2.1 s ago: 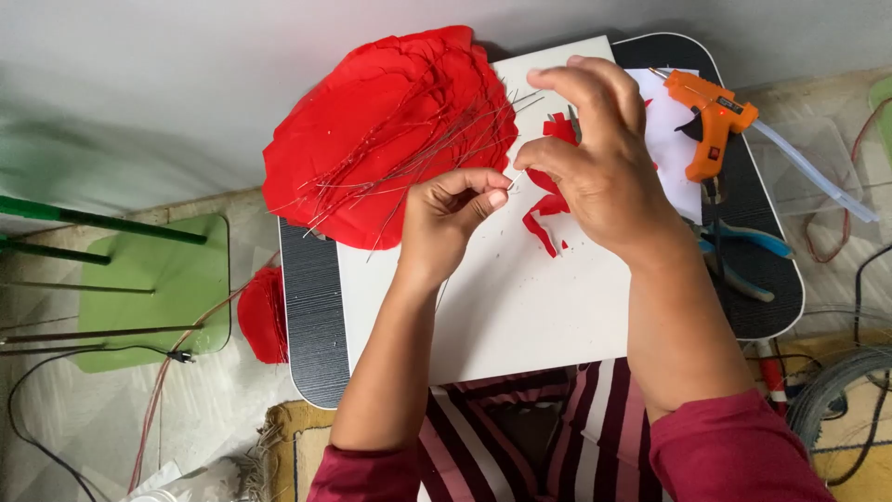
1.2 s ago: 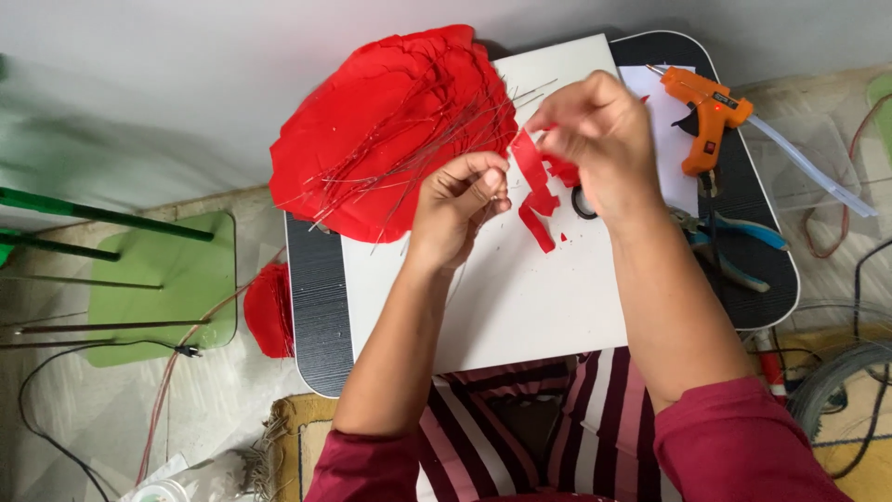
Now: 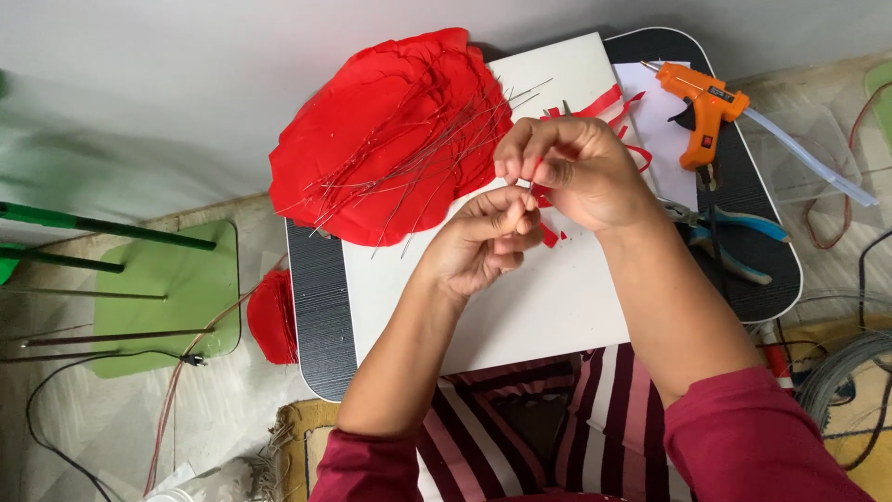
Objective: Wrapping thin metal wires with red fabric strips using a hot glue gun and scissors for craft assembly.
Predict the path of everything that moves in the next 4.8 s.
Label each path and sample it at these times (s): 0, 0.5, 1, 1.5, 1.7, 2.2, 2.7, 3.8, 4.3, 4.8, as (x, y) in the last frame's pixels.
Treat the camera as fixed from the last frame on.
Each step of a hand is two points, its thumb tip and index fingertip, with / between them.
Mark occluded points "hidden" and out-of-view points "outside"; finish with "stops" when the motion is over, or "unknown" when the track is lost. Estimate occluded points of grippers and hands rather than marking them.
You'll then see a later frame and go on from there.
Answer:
thin metal wire: (524, 230) (528, 245) (525, 239) (560, 281) (567, 270) (614, 204) (607, 214) (570, 173) (549, 181) (532, 196)
red fabric strip: (546, 216) (548, 214) (583, 224) (596, 234) (592, 238) (587, 214) (583, 231) (544, 209) (528, 182) (529, 214)
left hand: (520, 203)/(534, 201) (535, 172)/(544, 148) (575, 172)/(570, 182) (583, 185)/(570, 191) (580, 180)/(576, 181) (545, 205)/(509, 87) (520, 181)/(543, 196) (513, 212)/(520, 216) (493, 185)/(506, 198) (511, 211)/(513, 216)
right hand: (535, 172)/(527, 177) (542, 173)/(537, 165) (567, 179)/(567, 184) (633, 187)/(568, 196) (587, 200)/(517, 230) (593, 198)/(577, 197) (596, 210)/(597, 195) (547, 161)/(555, 185) (542, 174)/(541, 187) (548, 154)/(569, 200)

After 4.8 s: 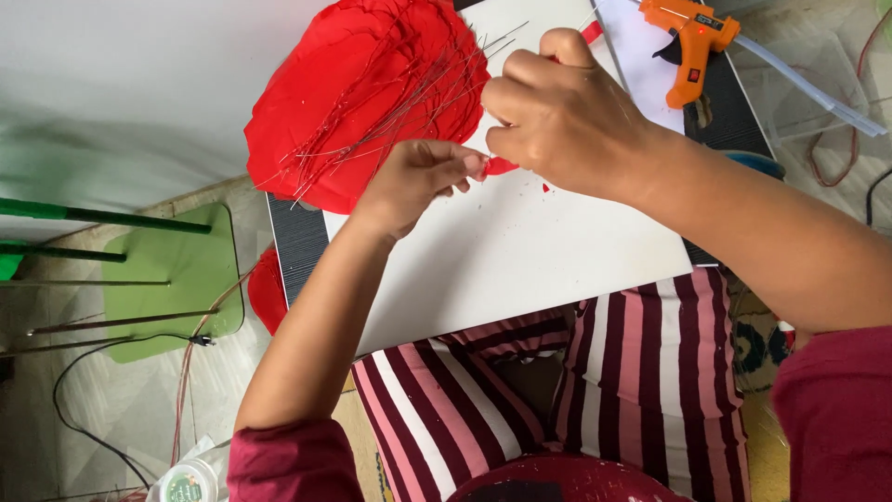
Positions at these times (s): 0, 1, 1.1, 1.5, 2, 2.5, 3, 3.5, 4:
thin metal wire: (499, 144) (460, 74) (479, 74) (428, 55) (437, 56) (241, 123) (338, 47) (491, 95) (491, 78)
red fabric strip: (502, 165) (501, 64) (473, 106) (518, 62) (493, 88) (354, 89) (368, 82) (498, 131) (508, 194)
tangle of red fabric strips: (588, 35) (588, 35) (588, 35) (588, 35) (588, 35) (547, 81) (548, 93) (523, 119) (523, 119)
left hand: (480, 162)/(485, 167) (460, 149)/(459, 138) (468, 142)/(468, 135) (438, 129)/(438, 125) (443, 133)/(446, 121) (245, 155)/(228, 142) (365, 114)/(356, 99) (489, 143)/(462, 83) (491, 168)/(493, 125)
right hand: (510, 95)/(535, 143) (537, 76)/(551, 88) (488, 118)/(491, 129) outside (509, 68)/(527, 101) (556, 48)/(546, 34) (581, 54)/(588, 61) (500, 82)/(483, 90) (493, 101)/(492, 114)

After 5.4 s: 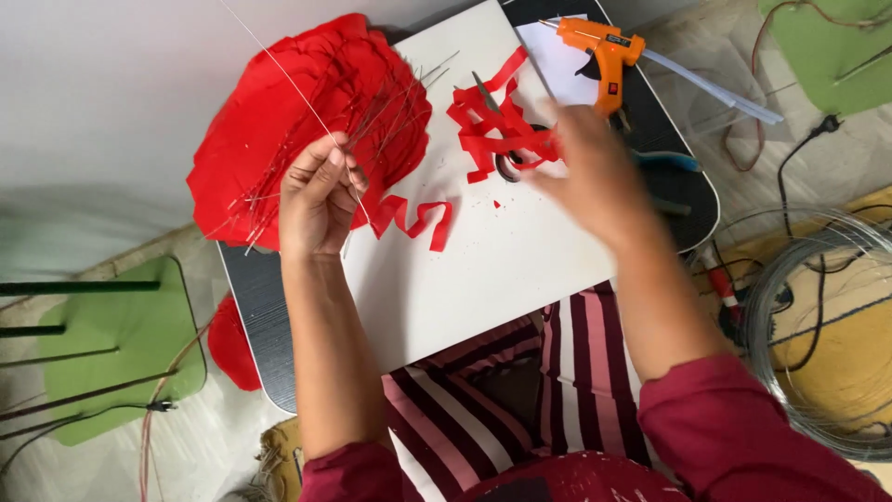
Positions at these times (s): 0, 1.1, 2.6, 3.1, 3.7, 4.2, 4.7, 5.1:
thin metal wire: (300, 95) (293, 107) (349, 155) (354, 157) (360, 157) stops
red fabric strip: (415, 219) (407, 220) (388, 236) stops
orange hot glue gun: (606, 49) (597, 50) (460, 263) (458, 266) (459, 259) (461, 258) (463, 251) (464, 260)
left hand: (337, 155)/(344, 137) (329, 157)/(333, 138) (357, 181)/(365, 159) (361, 183)/(369, 162) (368, 186)/(375, 167) stops
right hand: (530, 178)/(545, 126) (587, 85)/(610, 86) (474, 291)/(473, 270) (472, 292)/(473, 272) (471, 284)/(475, 275) (472, 284)/(480, 277) (473, 277)/(481, 269) (477, 287)/(484, 280)

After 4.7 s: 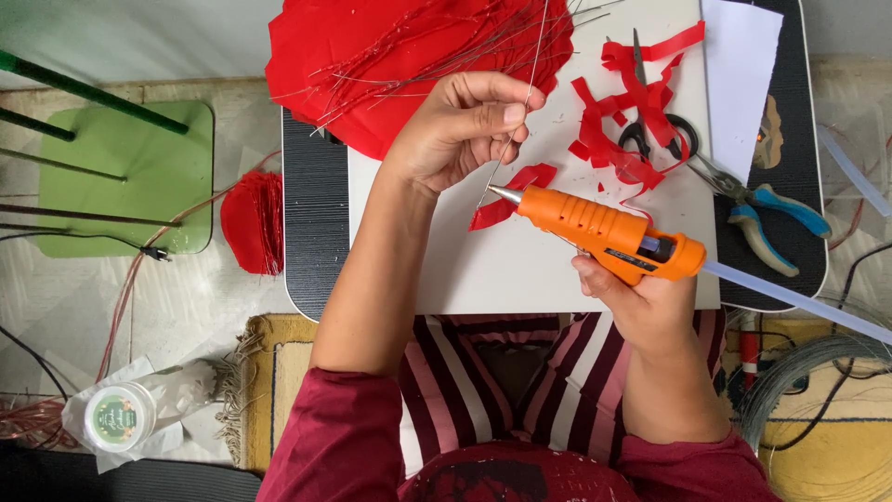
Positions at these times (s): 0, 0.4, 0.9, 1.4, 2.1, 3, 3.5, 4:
thin metal wire: (532, 81) (529, 80) (529, 81) (495, 70) (523, 81) (508, 30) (494, 16) (509, 16)
red fabric strip: (516, 187) (516, 189) (518, 187) (523, 184) (529, 187) (545, 194) (551, 199) (556, 201)
orange hot glue gun: (612, 234) (605, 244) (620, 244) (610, 233) (614, 239) (799, 175) (818, 48) (811, 53)
left hand: (523, 118)/(541, 102) (522, 117)/(537, 100) (520, 121)/(539, 102) (495, 109)/(507, 99) (520, 122)/(534, 109) (508, 112)/(518, 96) (498, 111)/(510, 100) (506, 118)/(518, 106)
right hand: (582, 262)/(590, 256) (578, 273)/(586, 269) (587, 272)/(586, 259) (587, 264)/(585, 256) (591, 271)/(598, 255) (756, 222)/(759, 172) (791, 61)/(807, 82) (809, 40)/(785, 82)

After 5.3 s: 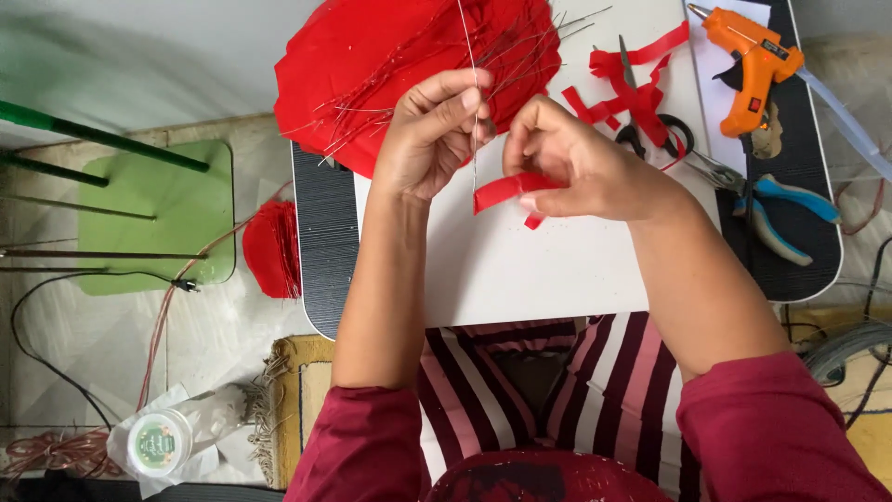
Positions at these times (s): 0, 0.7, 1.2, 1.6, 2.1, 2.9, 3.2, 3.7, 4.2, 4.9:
thin metal wire: (472, 67) (493, 76) (550, 115) (626, 34) (619, 57) (570, 114) (561, 126) (553, 131) (545, 138) (543, 124)
red fabric strip: (521, 184) (539, 185) (553, 184) (539, 138) (506, 154) (520, 126) (485, 177) (478, 184) (490, 177) (490, 170)
left hand: (475, 100)/(486, 78) (499, 115)/(502, 99) (529, 124)/(539, 113) (487, 90)/(466, 41) (442, 72)/(441, 61) (417, 69)/(421, 65) (475, 83)/(474, 85) (487, 93)/(488, 90) (481, 84)/(480, 70) (490, 83)/(490, 79)
right hand: (518, 206)/(520, 162) (504, 184)/(510, 182) (551, 118)/(577, 58) (683, 27)/(653, 40) (644, 51)/(619, 58) outside (604, 104)/(552, 156) (553, 131)/(538, 151) (535, 128)/(531, 141) (530, 122)/(528, 120)

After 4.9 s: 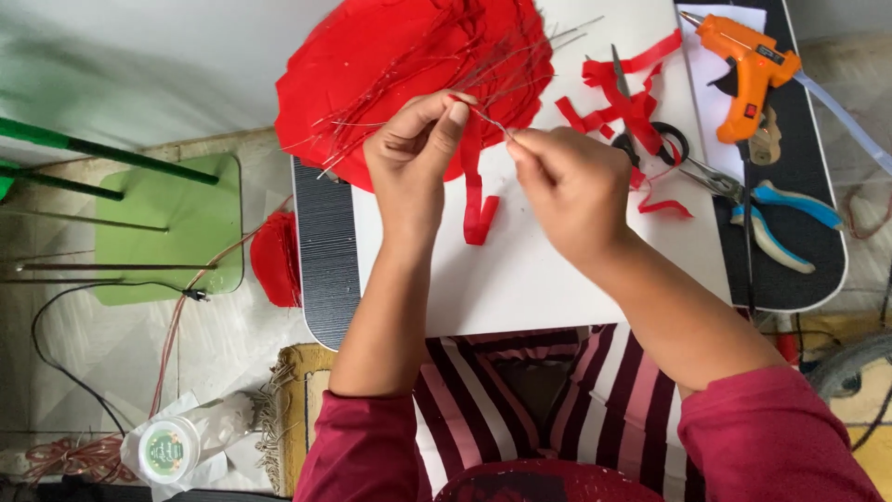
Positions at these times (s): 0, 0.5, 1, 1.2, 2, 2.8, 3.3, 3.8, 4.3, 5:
thin metal wire: (523, 144) (532, 207) (535, 136) (545, 128) (540, 138) (526, 147) (534, 127) (529, 139) (532, 162) (536, 155)
red fabric strip: (472, 188) (478, 193) (490, 184) (492, 180) (501, 181) (496, 186) (507, 179) (508, 180) (506, 184) (494, 183)
left hand: (468, 106)/(469, 101) (490, 133)/(496, 132) (489, 117)/(488, 107) (488, 117)/(487, 111) (482, 117)/(486, 113) (490, 126)/(492, 126) (489, 130)/(492, 126) (481, 123)/(482, 129) (495, 138)/(494, 131) (508, 138)/(511, 139)
right hand: (511, 141)/(509, 139) (517, 179)/(509, 201) (528, 129)/(523, 131) (544, 122)/(536, 122) (537, 131)/(530, 131) (549, 141)/(519, 131) (533, 137)/(525, 135) (537, 142)/(526, 134) (528, 162)/(516, 172) (530, 158)/(509, 172)

